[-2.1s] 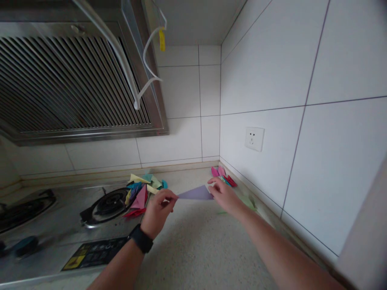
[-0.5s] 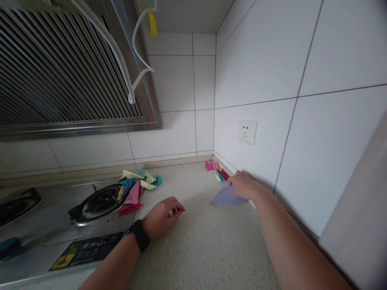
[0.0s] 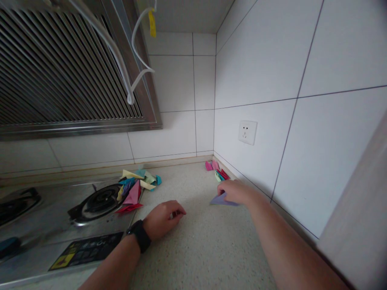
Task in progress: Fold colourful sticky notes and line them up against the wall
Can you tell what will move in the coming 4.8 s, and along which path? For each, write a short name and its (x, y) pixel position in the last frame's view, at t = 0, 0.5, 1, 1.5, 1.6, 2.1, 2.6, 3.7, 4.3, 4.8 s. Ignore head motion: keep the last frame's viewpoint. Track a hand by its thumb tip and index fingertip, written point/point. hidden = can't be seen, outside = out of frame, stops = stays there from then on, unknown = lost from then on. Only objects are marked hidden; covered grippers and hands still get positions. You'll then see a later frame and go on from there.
lavender paper sheet: (224, 200) (224, 200) (223, 198) (232, 197) stops
red folded paper: (129, 209) (129, 209) (129, 209) (129, 209) (129, 209) (135, 208) hidden (183, 203) (186, 208) (186, 220)
left hand: (181, 215)/(186, 216) (181, 216)/(186, 216) (181, 216)/(186, 216) (174, 208)/(177, 208) (165, 204)/(166, 203) (133, 213)/(139, 205) unknown
right hand: (227, 198)/(220, 196) (230, 198)/(223, 198) (230, 197)/(223, 196) (221, 193)/(221, 190) (216, 185)/(219, 185) (211, 188)/(213, 191) (206, 193)/(206, 196) (191, 205)/(190, 204) (190, 209)/(190, 213) (191, 216)/(189, 216)

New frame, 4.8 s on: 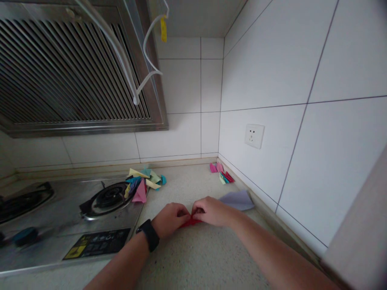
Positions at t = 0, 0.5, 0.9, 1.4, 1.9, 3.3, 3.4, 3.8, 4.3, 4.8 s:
red folded paper: (191, 221) (192, 222) (192, 221) (193, 221) (193, 220) (193, 209) (192, 208) (191, 204) (190, 200) (185, 199)
left hand: (191, 216)/(190, 220) (191, 220)/(190, 220) (189, 222)/(191, 222) (183, 223)/(188, 223) (185, 223)/(191, 220) (189, 204)/(189, 215) (188, 203)/(189, 214) (188, 200)/(192, 206) (188, 202)/(190, 202) (184, 200)/(186, 199)
right hand: (196, 217)/(193, 217) (196, 221)/(196, 219) (197, 222)/(196, 219) (203, 220)/(198, 220) (202, 217)/(197, 219) (194, 205)/(193, 206) (193, 205)/(191, 201) (193, 201)/(192, 200) (193, 203)/(191, 202) (195, 196)/(193, 194)

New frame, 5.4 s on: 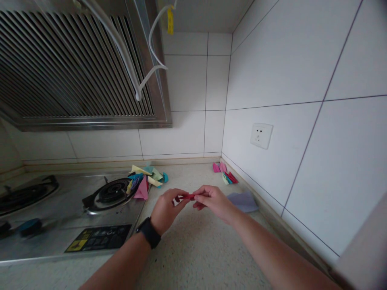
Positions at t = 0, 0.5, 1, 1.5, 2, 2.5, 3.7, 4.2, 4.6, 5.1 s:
left hand: (188, 200)/(188, 196) (190, 198)/(192, 194) (188, 196)/(191, 195) (188, 198)/(190, 195) (186, 197)/(189, 194) (186, 197)/(185, 188) (189, 201)/(195, 197) (187, 199)/(191, 197) (184, 196)/(188, 195) (188, 201)/(189, 198)

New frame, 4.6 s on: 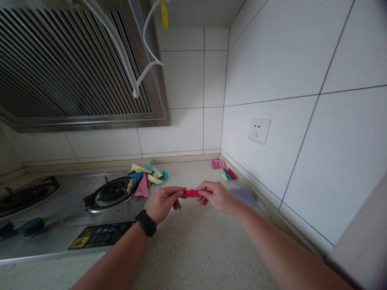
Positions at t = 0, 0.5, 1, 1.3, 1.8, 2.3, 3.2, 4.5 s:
red folded paper: (192, 193) (190, 196) (192, 199) (191, 193) (211, 172) (222, 177) stops
left hand: (184, 192)/(187, 191) (188, 196)/(189, 194) (191, 199)/(191, 199) (185, 192)/(186, 191) (185, 195)/(185, 188) (187, 204)/(191, 202) (189, 207)/(193, 206) (190, 211)/(194, 209)
right hand: (199, 192)/(197, 194) (196, 196)/(196, 196) (196, 199)/(195, 199) (200, 195)/(199, 194) (213, 187)/(213, 180) (217, 187)/(224, 185) (218, 186)/(222, 181) (216, 186)/(223, 188)

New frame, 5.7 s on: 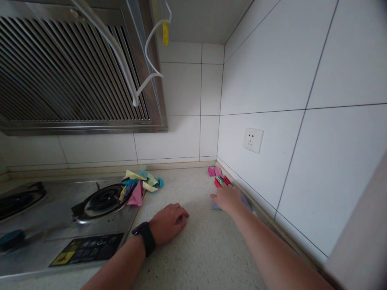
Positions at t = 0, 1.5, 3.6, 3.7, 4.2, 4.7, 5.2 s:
lavender folded paper: hidden hidden hidden hidden (168, 187) (189, 210) (190, 209)
blue folded paper: hidden hidden (130, 184) (130, 184) (168, 191) (172, 189) (172, 189)
right hand: (212, 195)/(219, 193) (224, 208)/(224, 203) (203, 210)/(205, 212) (203, 211)/(205, 213) (197, 209)/(196, 206) (198, 216)/(194, 217) (196, 215)/(197, 215)

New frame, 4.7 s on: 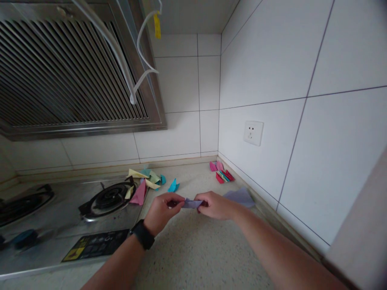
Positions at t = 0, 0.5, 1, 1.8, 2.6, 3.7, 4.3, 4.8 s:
blue folded paper: (173, 186) (173, 186) (157, 184) (135, 181) (137, 190) stops
left hand: (184, 203)/(185, 201) (178, 194)/(182, 191) unknown
right hand: (200, 209)/(197, 211) (199, 208)/(200, 209) (199, 211)/(200, 210) (198, 208)/(199, 207) (193, 209)/(195, 206) (192, 202)/(197, 205) (193, 200)/(197, 201) (194, 199)/(196, 200)

